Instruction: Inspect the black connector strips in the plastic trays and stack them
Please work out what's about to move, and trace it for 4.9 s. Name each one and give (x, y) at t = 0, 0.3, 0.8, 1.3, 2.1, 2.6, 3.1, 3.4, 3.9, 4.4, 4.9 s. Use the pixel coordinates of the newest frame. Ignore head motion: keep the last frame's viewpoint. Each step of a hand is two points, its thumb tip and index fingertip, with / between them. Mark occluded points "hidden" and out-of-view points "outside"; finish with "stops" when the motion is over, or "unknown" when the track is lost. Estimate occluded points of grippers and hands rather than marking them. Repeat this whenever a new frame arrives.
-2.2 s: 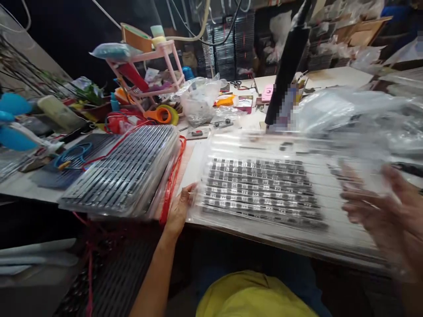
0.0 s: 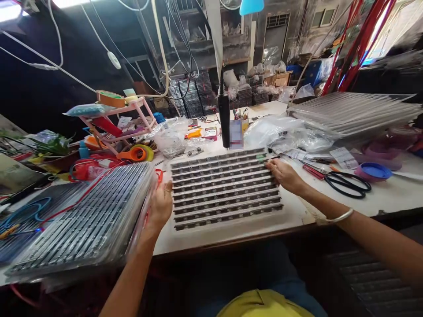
clear ribbed plastic tray: (226, 189) (234, 210) (231, 204) stops
clear ribbed plastic tray with green sticker: (226, 186) (232, 207) (230, 205) (221, 196) (116, 189) stops
set of black connector strips: (226, 187) (232, 207) (230, 200) stops
right hand: (265, 163)/(267, 172) (259, 181)/(268, 188) (269, 203)/(265, 192) (274, 192)/(269, 175) (274, 193)/(270, 189) stops

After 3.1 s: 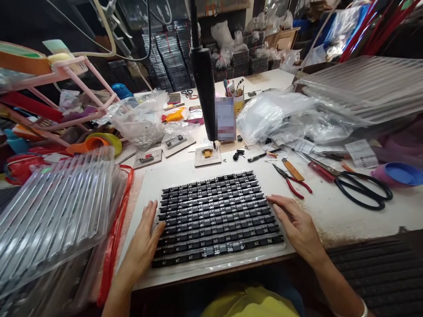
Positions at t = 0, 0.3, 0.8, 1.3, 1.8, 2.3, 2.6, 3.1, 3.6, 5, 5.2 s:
flat blade tool with orange-brown handle: (293, 170) (293, 170) (293, 170) (293, 170) (293, 170) (293, 170) (293, 170) (293, 170) (293, 170) (216, 165) (207, 166)
left hand: (164, 222)/(156, 201) (174, 201)/(168, 186) (170, 202)/(164, 187) (172, 206)/(166, 189) (171, 205)/(163, 188) (162, 198)/(154, 187) (161, 198)/(154, 189) (158, 210)/(154, 197) (160, 210)/(158, 198) (214, 212)/(213, 194) (218, 215)/(214, 195)
right hand: (275, 208)/(268, 199) (276, 208)/(267, 198) (275, 210)/(267, 200) (274, 210)/(268, 200) (273, 209)/(267, 199) (275, 207)/(267, 197) (275, 206)/(267, 197) (263, 196)/(259, 185) (277, 179)/(270, 174) (209, 162)/(209, 161) (199, 170)/(201, 155)

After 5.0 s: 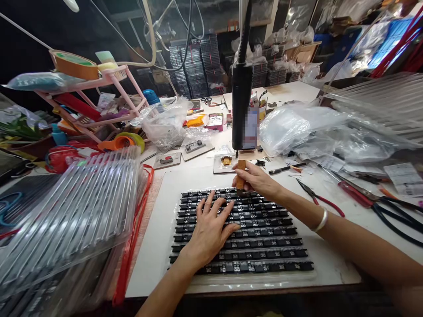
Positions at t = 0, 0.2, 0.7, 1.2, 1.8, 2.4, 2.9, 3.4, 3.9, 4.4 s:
flat blade tool with orange-brown handle: (241, 174) (231, 174) (229, 181) (230, 181) (233, 174) (329, 214) (326, 226) (326, 224) stops
left hand: (236, 224)/(234, 203) (239, 227)/(235, 205) (238, 224)/(235, 204) (236, 220)/(235, 204) (237, 222)/(235, 203) (182, 242)/(174, 215) (195, 276)/(175, 234) (199, 275)/(180, 237) (216, 271)/(206, 237) (217, 270)/(212, 237)
right hand: (235, 170)/(233, 170) (224, 178)/(224, 162) (222, 183)/(228, 174) (223, 185)/(224, 174) (230, 173)/(227, 156) (314, 210)/(326, 190) (309, 223)/(331, 210) (313, 222)/(333, 210) (315, 224)/(331, 203) (317, 226)/(330, 203)

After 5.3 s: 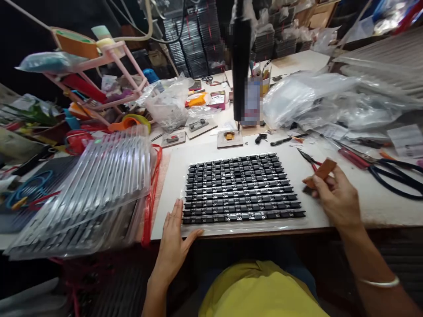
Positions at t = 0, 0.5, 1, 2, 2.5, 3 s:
clear ribbed plastic tray with green sticker: (102, 174) (102, 174) (92, 184) (234, 192) (227, 187) (229, 191)
flat blade tool with orange-brown handle: (321, 174) (337, 169) (330, 170) stops
left hand: (198, 226)/(182, 200) (191, 225)/(177, 200) (127, 190)/(125, 178) (181, 195)/(180, 184) unknown
right hand: (313, 176)/(320, 162) (333, 174)/(339, 161) (341, 174)/(342, 156) (294, 177)/(287, 169) (278, 173)/(270, 162) (280, 178)/(272, 169)

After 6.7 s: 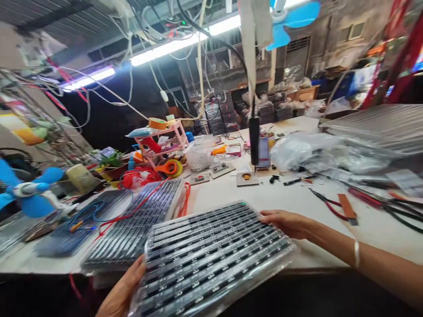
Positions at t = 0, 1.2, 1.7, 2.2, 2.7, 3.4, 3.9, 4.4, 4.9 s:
clear ribbed plastic tray: (215, 259) (260, 224) stops
clear ribbed plastic tray with green sticker: (215, 254) (258, 222) (258, 224) (262, 223) (260, 221) (258, 218) (260, 220) (261, 221) (273, 220)
set of black connector strips: (215, 255) (259, 221) stops
right hand: (260, 220)/(252, 220) (305, 206)/(299, 201) (303, 206)/(296, 200) (303, 209)/(289, 201) (295, 213)/(290, 202) stops

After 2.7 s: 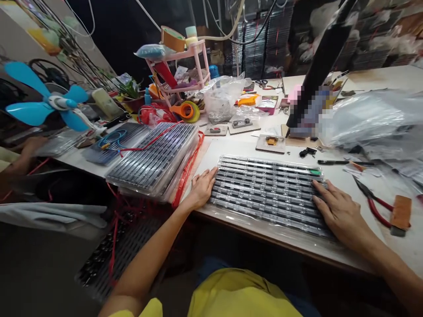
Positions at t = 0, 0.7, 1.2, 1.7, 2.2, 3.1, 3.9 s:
clear ribbed plastic tray with green sticker: (268, 191) (267, 188) (269, 191) (269, 193) (285, 197) (240, 144) (263, 188)
left hand: (216, 180)/(218, 170) (208, 165)/(206, 156) (217, 181)/(219, 172) (217, 185)/(219, 173) (193, 170)/(188, 157) (173, 171)/(169, 160) (217, 180)/(217, 169)

